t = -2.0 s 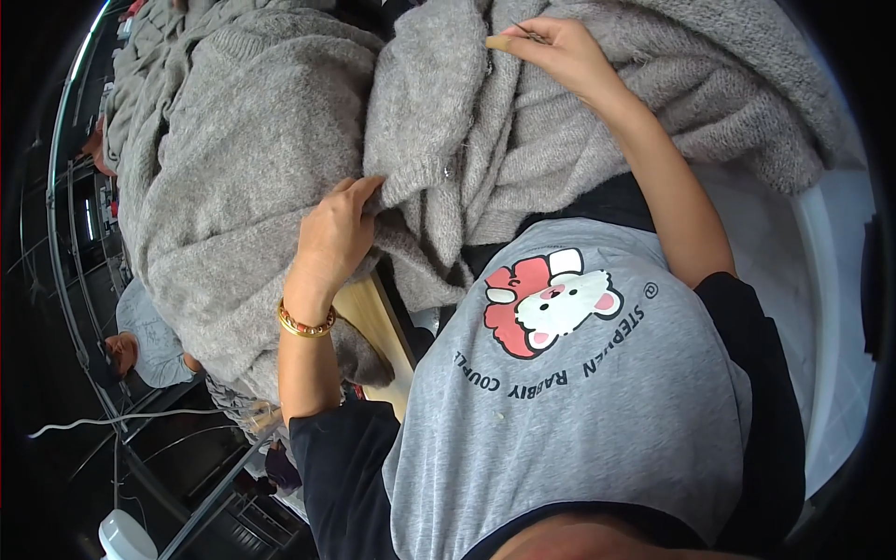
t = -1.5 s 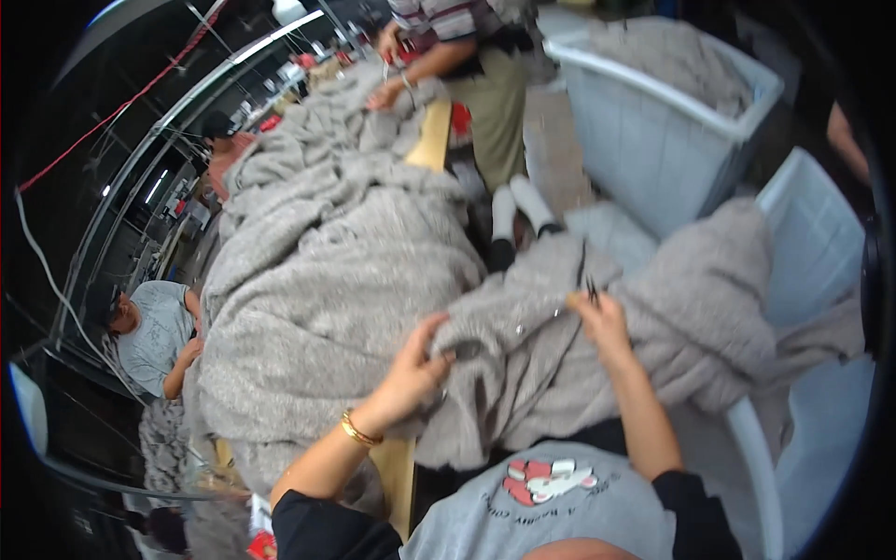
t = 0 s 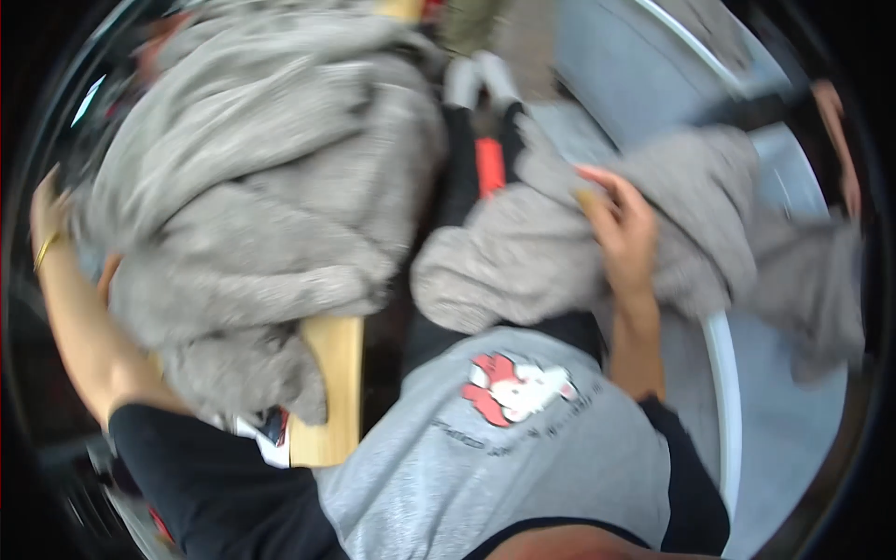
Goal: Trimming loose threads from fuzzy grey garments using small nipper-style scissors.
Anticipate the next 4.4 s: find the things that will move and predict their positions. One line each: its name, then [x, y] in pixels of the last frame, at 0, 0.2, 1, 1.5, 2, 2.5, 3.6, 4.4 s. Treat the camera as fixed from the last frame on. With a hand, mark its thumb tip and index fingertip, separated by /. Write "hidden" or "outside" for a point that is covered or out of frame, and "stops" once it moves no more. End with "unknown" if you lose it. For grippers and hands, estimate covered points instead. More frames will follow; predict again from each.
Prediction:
small black thread nippers: hidden hidden [564, 230] [578, 228] [621, 220] [459, 370] hidden hidden
fuzzy grey cardigan: [238, 133] [288, 107] stops
fuzzy grey cardigan with jeweled buttons: [679, 210] [679, 210] [679, 210] [679, 210] [655, 230] [611, 255] [682, 248] [555, 254]
right hand: [587, 197]/[583, 174] [589, 198]/[574, 181] [544, 229]/[531, 222] [570, 233]/[577, 207] [622, 225]/[627, 210] [449, 396]/[448, 394] [534, 373]/[514, 341] [538, 285]/[546, 268]

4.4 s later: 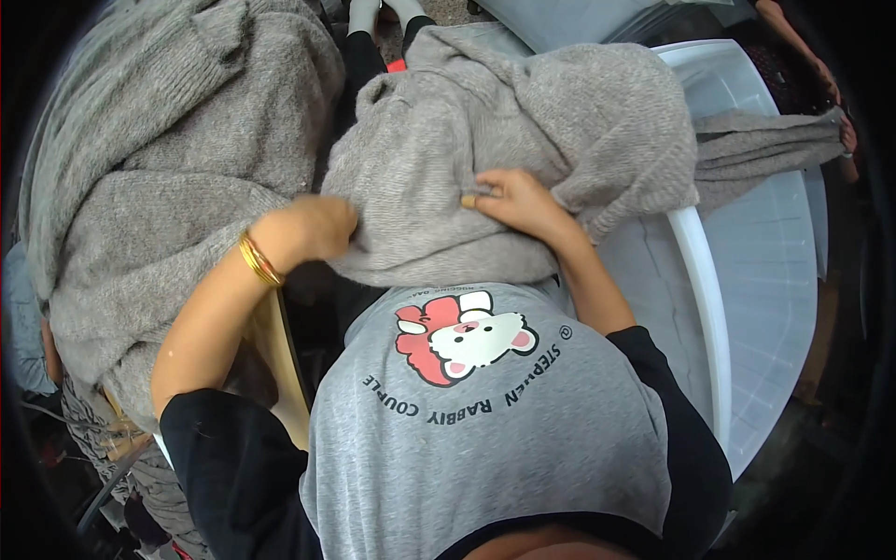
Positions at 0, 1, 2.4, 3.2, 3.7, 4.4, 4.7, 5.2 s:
small black thread nippers: hidden [603, 117] hidden [471, 105] [451, 102] [442, 116] [445, 118] [429, 117]
fuzzy grey cardigan with jeweled buttons: [483, 161] [432, 179] [391, 201] [422, 211] [408, 215] [417, 225] [413, 227] [407, 228]
left hand: [344, 235]/[334, 236] [326, 358]/[336, 351] [322, 162]/[304, 161] [370, 92]/[400, 82] [362, 127]/[360, 91] [380, 145]/[382, 119] [370, 133]/[382, 125] [352, 112]/[362, 101]
right hand: [471, 201]/[477, 182] [562, 107]/[581, 58] [419, 260]/[397, 246] [443, 123]/[415, 85] [428, 116]/[405, 112] [417, 134]/[400, 129] [420, 137]/[407, 132] [420, 131]/[407, 113]

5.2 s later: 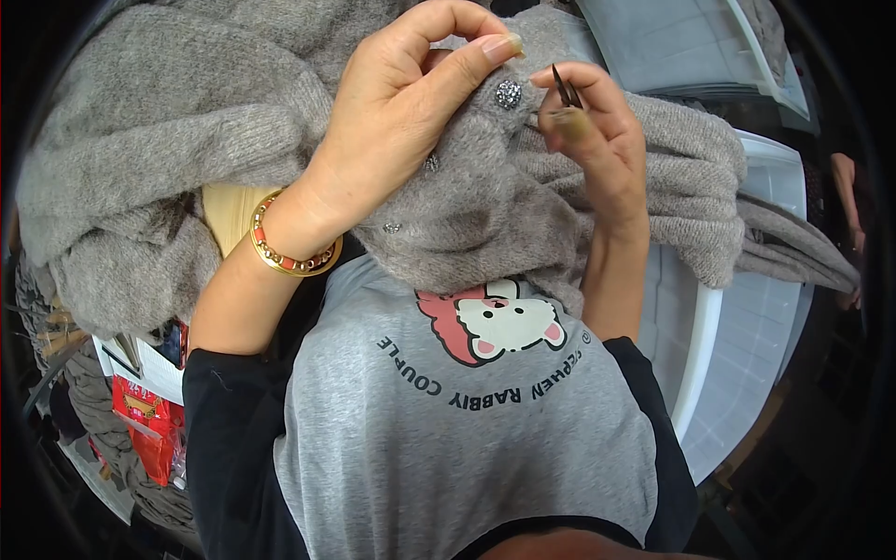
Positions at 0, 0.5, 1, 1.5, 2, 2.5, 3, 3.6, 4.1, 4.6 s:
small black thread nippers: [568, 97] [552, 93] [541, 99] [559, 103] [557, 89] [719, 128] [707, 121] [668, 119] [643, 71] [609, 82]
fuzzy grey cardigan with jeweled buttons: [483, 196] [474, 201] [475, 200] [462, 204] [497, 176] [565, 167] [566, 161] [544, 174] [538, 177] [552, 183]
left hand: [525, 48]/[541, 44] [507, 49]/[513, 48] [508, 78]/[528, 75] [525, 61]/[524, 62] [538, 49]/[533, 51] [621, 163]/[633, 99] [569, 90]/[589, 40] [570, 48]/[590, 42] [560, 32]/[587, 28] [543, 84]/[574, 73]
right hand: [560, 107]/[538, 77] [549, 118]/[535, 78] [538, 124]/[520, 81] [547, 118]/[539, 86] [541, 101]/[546, 104] [697, 111]/[691, 108] [684, 107]/[678, 87] [637, 120]/[630, 112] [644, 95]/[627, 40] [604, 104]/[602, 61]

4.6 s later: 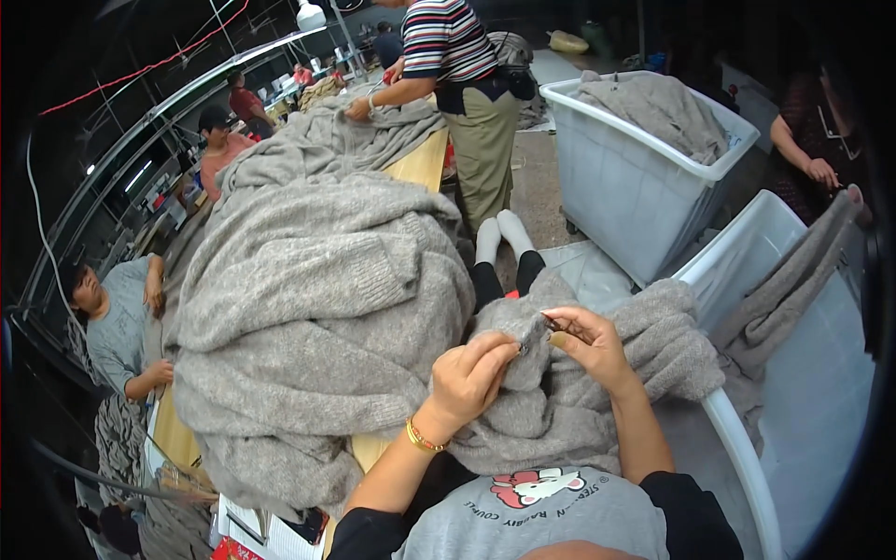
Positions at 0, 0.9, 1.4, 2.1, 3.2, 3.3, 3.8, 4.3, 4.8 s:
small black thread nippers: [553, 325] [548, 325] [541, 318] [535, 317] [512, 325] [518, 325] [515, 340] [525, 321] [566, 312]
fuzzy grey cardigan with jeweled buttons: [525, 399] [514, 400] [511, 404] [505, 404] [500, 401] [503, 402] [499, 406] [496, 410] [518, 406]
left hand: [505, 354]/[512, 344] [506, 340]/[509, 330] [498, 331]/[501, 325] [485, 317]/[491, 310] [475, 316]/[482, 307] [478, 317]/[485, 308] [486, 318]/[494, 314] [467, 307]/[489, 307] [510, 343]/[518, 323]
right hand: [554, 340]/[545, 315] [547, 338]/[541, 311] [545, 333]/[535, 305] [535, 333]/[521, 307] [522, 343]/[503, 330] [522, 339]/[502, 324] [527, 352]/[508, 345] [520, 334]/[508, 321] [546, 324]/[540, 313]

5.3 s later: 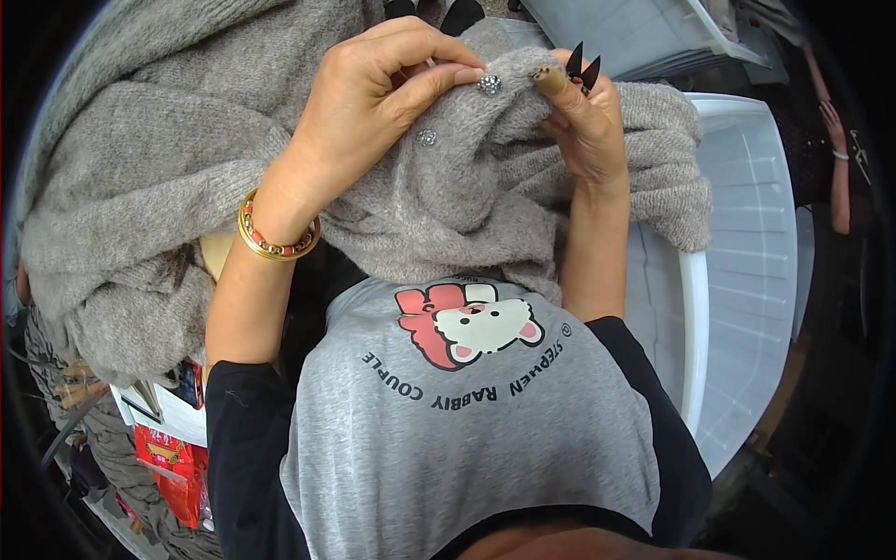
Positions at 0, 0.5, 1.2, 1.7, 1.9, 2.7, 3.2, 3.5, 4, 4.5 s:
small black thread nippers: [581, 77] [537, 72] [527, 99] [533, 99] [533, 100] [530, 91] [586, 63] [613, 67] [625, 75] [615, 79]
fuzzy grey cardigan with jeweled buttons: [462, 189] [459, 191] [455, 189] [460, 192] [458, 193] [451, 198] [463, 182] [474, 184] [481, 181] [471, 183]
left hand: [454, 76]/[469, 67] [470, 61]/[483, 53] [463, 62]/[478, 50] [471, 69]/[486, 55] unknown
right hand: [553, 75]/[530, 62] [548, 97]/[528, 42] [523, 118]/[501, 79] [522, 123]/[502, 81] [524, 126]/[503, 84] [524, 119]/[507, 82] [549, 57]/[529, 55] [587, 57]/[577, 53] [599, 70]/[586, 61] [580, 74]/[565, 63]

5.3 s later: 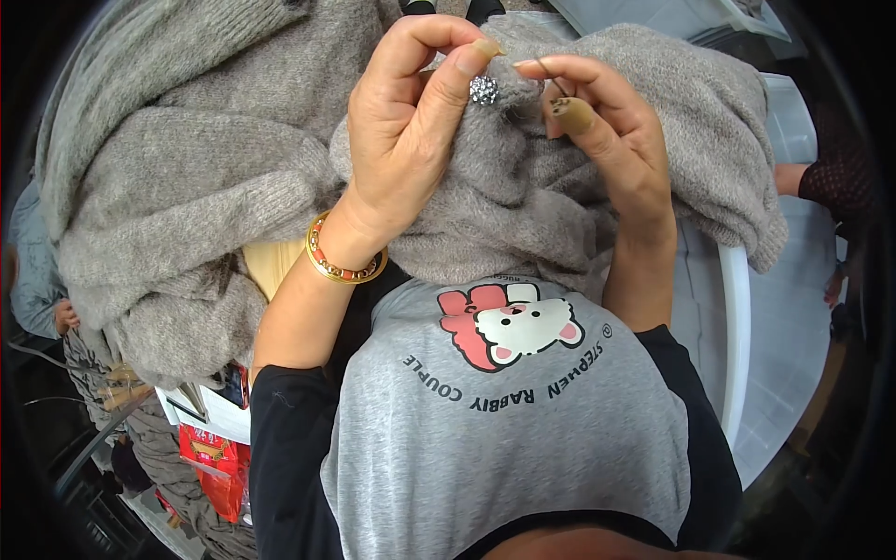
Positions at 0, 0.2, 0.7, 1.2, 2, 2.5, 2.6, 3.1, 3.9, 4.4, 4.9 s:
small black thread nippers: [560, 90] [544, 93] [537, 107] [538, 110] [531, 99] [654, 81] [674, 80] [674, 80] [695, 116] [747, 214] [764, 222]
fuzzy grey cardigan with jeweled buttons: [483, 189] [486, 192] [493, 199] [489, 200] [485, 198] [469, 195] [452, 182] [328, 66] outside outside hidden
fuzzy grey cardigan: [679, 112] [679, 112] [679, 112] [679, 112] [679, 112] [679, 112] [679, 112] [679, 112] [679, 112] [728, 136] [706, 136]
left hand: [457, 58]/[468, 40] [455, 61]/[464, 40] [466, 68]/[474, 49] [468, 68]/[479, 52] [470, 63]/[483, 50] [510, 169]/[481, 87] [469, 166]/[456, 99] unknown
right hand: [565, 111]/[532, 70] [560, 119]/[522, 74] [541, 124]/[512, 90] [541, 126]/[514, 93] [547, 112]/[522, 83] [703, 96]/[671, 44] [661, 72]/[643, 37] [652, 72]/[647, 43] [667, 110]/[657, 78] [730, 190]/[732, 163] [751, 190]/[788, 174]

